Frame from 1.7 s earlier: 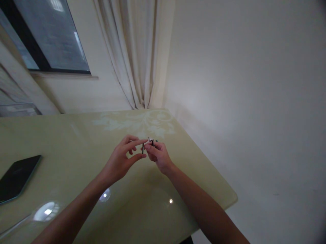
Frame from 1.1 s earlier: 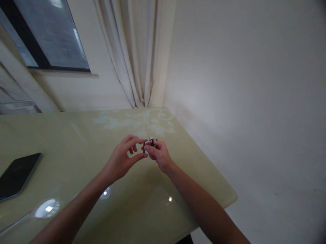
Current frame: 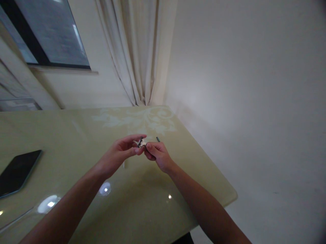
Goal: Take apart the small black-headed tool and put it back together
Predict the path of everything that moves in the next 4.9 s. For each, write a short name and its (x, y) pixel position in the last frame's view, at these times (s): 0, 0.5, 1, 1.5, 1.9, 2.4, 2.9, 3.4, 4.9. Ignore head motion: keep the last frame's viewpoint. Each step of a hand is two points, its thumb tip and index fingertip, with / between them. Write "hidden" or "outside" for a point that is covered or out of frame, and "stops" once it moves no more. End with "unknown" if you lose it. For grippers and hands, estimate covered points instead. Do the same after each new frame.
black and silver razor handle: (147, 146) (147, 145) (147, 146) (146, 147) (147, 146) (147, 145) (147, 145) (168, 131) (166, 140)
pale toothbrush with dark bristles: (124, 155) (124, 155) (124, 155) (124, 155) (124, 155) (124, 155) (124, 155) (124, 153) (145, 141)
left hand: (142, 149)/(145, 136) (142, 149)/(144, 137) (143, 151)/(145, 137) (143, 152)/(146, 140) (143, 150)/(145, 138) (142, 151)/(144, 139) (143, 149)/(144, 139) (129, 148)/(123, 150) (142, 151)/(139, 155)
right hand: (148, 144)/(142, 155) (148, 144)/(148, 157) (147, 146)/(151, 159) (146, 146)/(150, 158) (147, 144)/(151, 156) (146, 145)/(143, 149) (145, 145)/(140, 148) (164, 132)/(163, 130) (145, 140)/(147, 147)

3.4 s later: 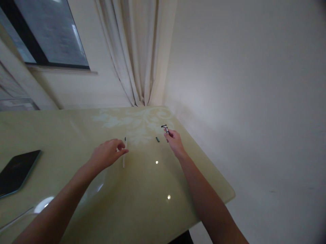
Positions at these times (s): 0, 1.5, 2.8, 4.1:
black and silver razor handle: (167, 131) (166, 140) stops
razor blade cartridge: (157, 140) hidden (142, 153) (139, 152)
pale toothbrush with dark bristles: (124, 152) (144, 141) (152, 139) (149, 146)
left hand: (128, 148)/(123, 150) (142, 151)/(138, 155) (143, 153)/(141, 146) (142, 156)/(139, 155)
right hand: (164, 132)/(162, 131) (144, 140)/(146, 147) (148, 142)/(147, 145) (142, 149)/(144, 153)

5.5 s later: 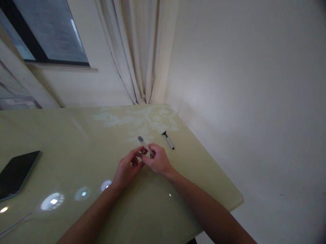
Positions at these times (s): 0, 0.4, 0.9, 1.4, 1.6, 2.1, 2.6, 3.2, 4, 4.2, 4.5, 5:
razor blade cartridge: (142, 152) (142, 155) (143, 155) (142, 154) (137, 150) (134, 145) (131, 142) (132, 144) (132, 145) stops
pale toothbrush with dark bristles: (148, 148) (151, 145) (151, 144) (150, 145) (150, 142) (146, 144) (143, 145) (144, 146) (144, 145) (144, 148) (146, 145) (146, 146)
left hand: (144, 159)/(143, 148) (144, 158)/(143, 150) (144, 159)/(141, 150) (145, 158)/(143, 148) (141, 153)/(139, 144) (138, 147)/(134, 139) (135, 146)/(131, 138) (136, 147)/(133, 139) (136, 148)/(133, 140) stops
right hand: (141, 156)/(144, 155) (139, 155)/(142, 147) (143, 152)/(143, 148) (146, 147)/(143, 148) (150, 144)/(145, 144) (147, 147)/(143, 140) stops

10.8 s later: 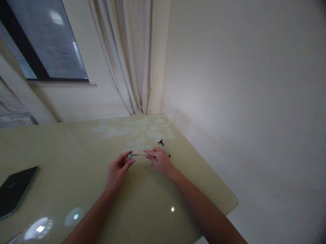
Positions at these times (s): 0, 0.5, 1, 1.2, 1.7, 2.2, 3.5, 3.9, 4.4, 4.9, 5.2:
right hand: (145, 157)/(143, 152) (145, 157)/(142, 152) (145, 159)/(143, 155) (144, 161)/(142, 157) stops

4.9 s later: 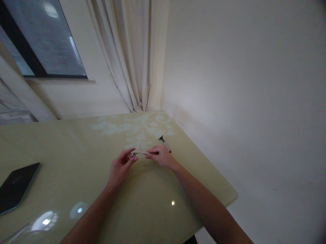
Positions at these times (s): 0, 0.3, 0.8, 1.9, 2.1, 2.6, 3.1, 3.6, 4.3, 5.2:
razor blade cartridge: (133, 154) (134, 154) (133, 154) (133, 152) (133, 152) (133, 152) (134, 154) (133, 151) (154, 142) (154, 144)
pale toothbrush with dark bristles: (146, 153) (146, 153) (146, 152) (144, 154) (148, 152) (144, 154) (147, 148) (153, 142) (171, 135) (173, 139)
left hand: (137, 156)/(134, 148) (137, 157)/(135, 149) (137, 157)/(135, 149) (136, 156)/(134, 148) (136, 156)/(134, 149) (136, 156)/(134, 149) (137, 156)/(135, 149) (137, 155)/(135, 147) (158, 144)/(155, 140) (156, 146)/(155, 142)
right hand: (145, 157)/(144, 155) (144, 156)/(144, 154) (145, 156)/(144, 153) (145, 157)/(144, 154) (146, 155)/(145, 154) (146, 154)/(144, 151) (147, 151)/(146, 149) (153, 144)/(152, 143) (171, 136)/(169, 140) (173, 141)/(172, 142)

